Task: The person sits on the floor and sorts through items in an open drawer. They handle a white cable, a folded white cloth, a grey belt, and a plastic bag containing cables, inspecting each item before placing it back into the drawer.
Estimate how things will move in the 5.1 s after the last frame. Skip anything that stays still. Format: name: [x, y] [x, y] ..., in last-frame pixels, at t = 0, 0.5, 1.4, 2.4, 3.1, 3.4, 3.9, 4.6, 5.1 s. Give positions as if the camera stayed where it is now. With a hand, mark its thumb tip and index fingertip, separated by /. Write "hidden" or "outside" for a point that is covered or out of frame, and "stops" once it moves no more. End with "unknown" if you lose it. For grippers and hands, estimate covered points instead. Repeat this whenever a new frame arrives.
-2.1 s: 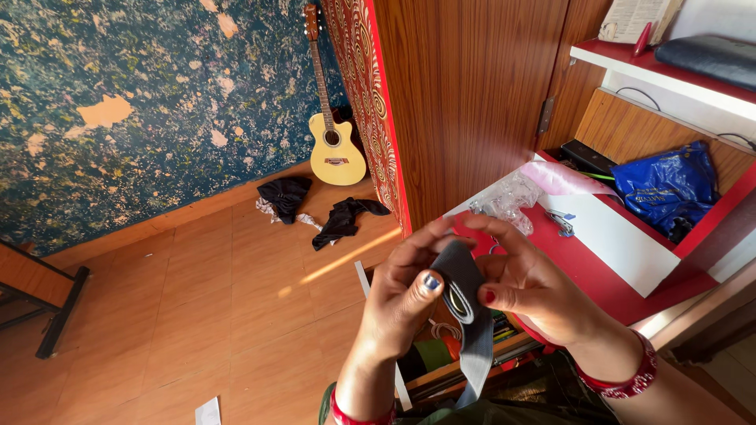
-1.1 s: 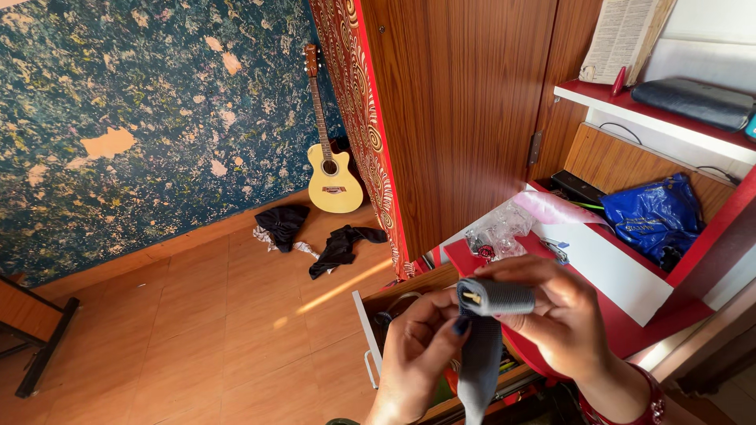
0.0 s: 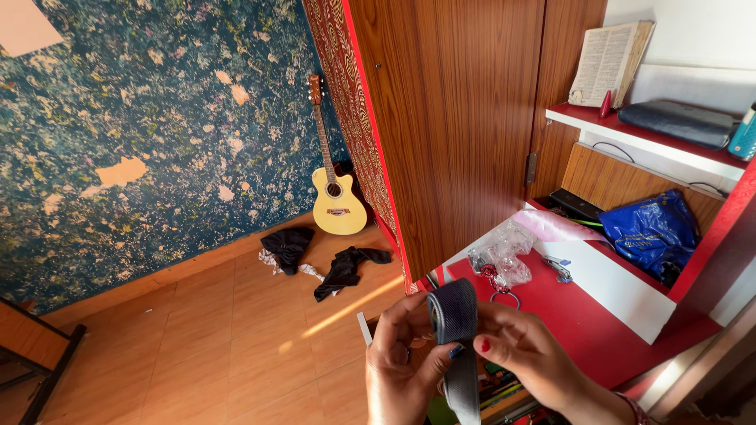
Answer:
grey belt: [454, 316] [450, 347] [492, 287] [452, 328] [459, 310] [449, 304] [467, 300] stops
left hand: [459, 347]/[424, 295] [414, 345]/[437, 293] [459, 334]/[460, 302] [443, 348]/[439, 297] [470, 341]/[419, 285] [460, 325]/[413, 280] [476, 338]/[430, 287] [471, 334]/[443, 298] [453, 325]/[437, 293]
right hand: [482, 341]/[454, 314] [480, 354]/[449, 348] [501, 308]/[483, 283] [480, 338]/[460, 298] [497, 358]/[472, 269] [497, 343]/[471, 273] [490, 307]/[473, 279] [487, 304]/[477, 273] [481, 314]/[471, 280]

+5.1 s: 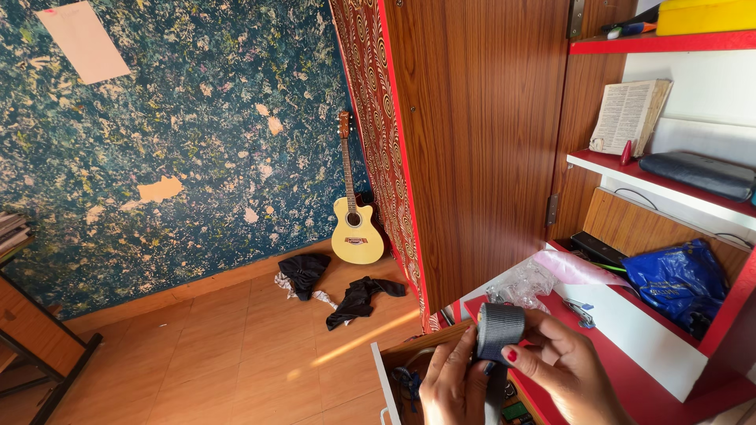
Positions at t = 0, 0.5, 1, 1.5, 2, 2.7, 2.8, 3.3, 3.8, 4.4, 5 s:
grey belt: [499, 334] [491, 355] [477, 351] [512, 361] [498, 347] [489, 359] [487, 361] [474, 365] [481, 349] [491, 360] [467, 374]
left hand: [483, 363]/[468, 328] [466, 354]/[464, 325] [480, 365]/[457, 314] [519, 386]/[473, 332] [502, 374]/[466, 320] [465, 366]/[459, 328] [469, 367]/[455, 326] [467, 368]/[445, 324] [480, 391]/[446, 323] [473, 383]/[442, 325] [456, 370]/[421, 320]
right hand: [513, 354]/[502, 318] [505, 357]/[502, 327] [543, 356]/[524, 293] [577, 381]/[524, 283] [513, 356]/[495, 323] [493, 366]/[492, 328] [489, 372]/[490, 333] [486, 395]/[479, 353] [520, 345]/[495, 311] [503, 369]/[502, 328] [482, 410]/[477, 382]

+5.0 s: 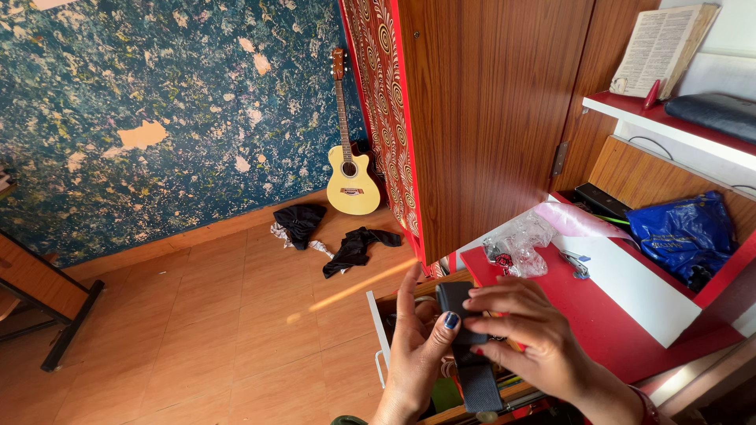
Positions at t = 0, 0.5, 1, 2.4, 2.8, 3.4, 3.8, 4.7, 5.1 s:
grey belt: [462, 319] [446, 317] [453, 313] [398, 323] [414, 332] [418, 367] [426, 362] [421, 365] [427, 370]
left hand: [452, 315]/[417, 267] [440, 311]/[410, 266] [459, 331]/[438, 285] [400, 326]/[387, 310] [418, 336]/[411, 318] [423, 365]/[415, 351] [428, 371]/[424, 355] [425, 380]/[416, 355] [421, 377]/[420, 356]
right hand: [476, 351]/[472, 326] [500, 366]/[477, 350] [481, 347]/[479, 314] [502, 329]/[507, 298] [511, 334]/[510, 303] [510, 335]/[510, 307] stops

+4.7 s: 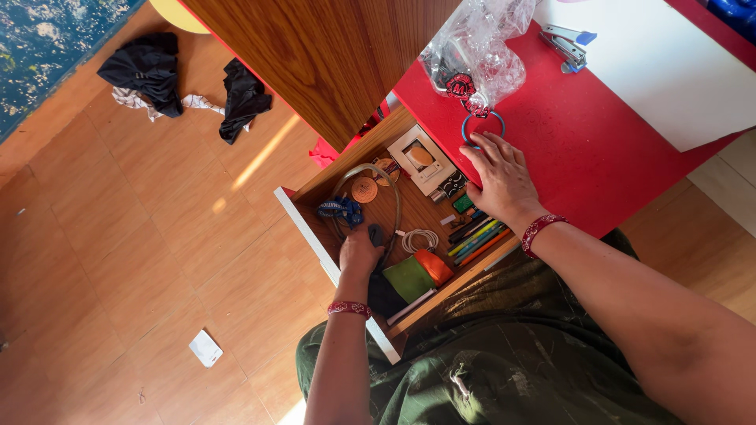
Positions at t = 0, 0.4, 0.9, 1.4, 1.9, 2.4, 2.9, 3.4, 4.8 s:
blue bangle ring: [482, 128] [482, 128] [482, 128] [482, 128] [482, 128] [482, 128] [482, 128] [482, 128] [488, 147]
left hand: [385, 251]/[367, 226] [379, 249]/[372, 229] [372, 250]/[372, 235] [368, 241]/[378, 218] [373, 231]/[371, 216] [375, 227]/[365, 222] [372, 229]/[362, 224] [374, 234]/[364, 229] [435, 220]/[435, 209]
right hand: [471, 186]/[465, 148] [472, 186]/[466, 148] [471, 185]/[465, 147] [470, 184]/[466, 146] [471, 185]/[466, 147] [471, 184]/[465, 147] [470, 183]/[464, 146] [472, 185]/[465, 147] [515, 159]/[498, 144]

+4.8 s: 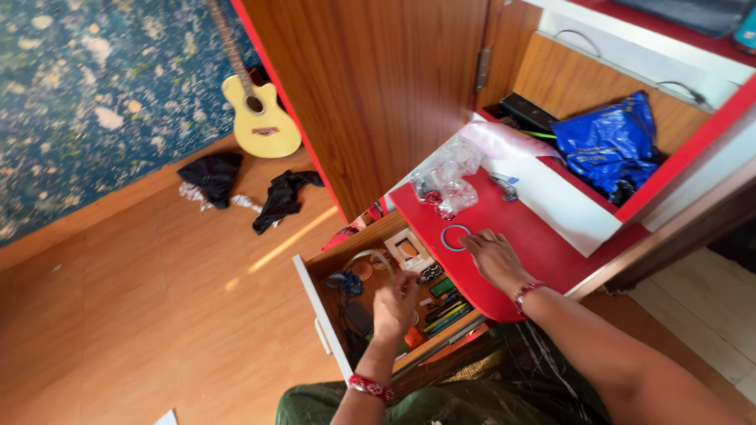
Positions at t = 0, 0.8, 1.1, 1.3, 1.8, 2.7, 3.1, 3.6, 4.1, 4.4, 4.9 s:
blue bangle ring: [456, 238] [426, 274] [398, 281] [387, 289] [414, 302] hidden hidden hidden hidden hidden hidden
blue and silver stapler: [504, 187] [504, 187] [504, 187] [504, 187] [504, 187] [493, 188] [507, 199] [423, 293] [386, 323] [392, 329] [330, 289]
left hand: [413, 280]/[414, 273] [347, 320]/[345, 302] [348, 327]/[343, 304] [346, 328]/[337, 305] [349, 328]/[340, 307] [367, 321]/[365, 305] [375, 325]/[376, 310] [411, 296]/[410, 282] [393, 331]/[378, 310] [399, 339]/[384, 317] [341, 305]/[333, 288]
right hand: [476, 252]/[464, 239] [427, 271]/[424, 267] [406, 284]/[406, 281] [394, 286]/[393, 284] [420, 302]/[418, 295] [500, 201]/[499, 182] [520, 195]/[521, 198] [438, 277]/[432, 279] [420, 329]/[400, 273] [415, 340]/[399, 281] [401, 256]/[402, 231]

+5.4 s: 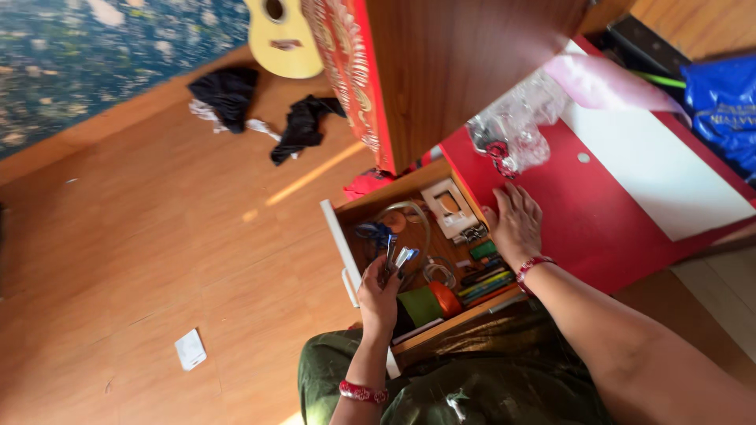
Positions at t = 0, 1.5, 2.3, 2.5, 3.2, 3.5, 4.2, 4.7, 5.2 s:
blue and silver stapler: [395, 259] [488, 270] [490, 279] [490, 279] hidden hidden hidden hidden hidden
clear plastic bag with cables: [516, 124] [516, 124] [516, 124] [516, 124] [510, 132] [529, 153] [529, 272] [494, 283] [422, 403]
left hand: [396, 276]/[386, 257] [475, 287]/[479, 272] [460, 282]/[471, 264] [460, 278]/[473, 257] [435, 279]/[434, 260] [432, 280]/[438, 260] [496, 320]/[473, 265] [424, 311]/[396, 270] [358, 300]/[337, 270]
right hand: [486, 210]/[497, 189] [485, 206]/[498, 184] [482, 211]/[496, 188] [480, 212]/[498, 186] [498, 159]/[528, 151] [539, 198]/[546, 189] [543, 315]/[528, 270] [560, 262]/[554, 248] outside

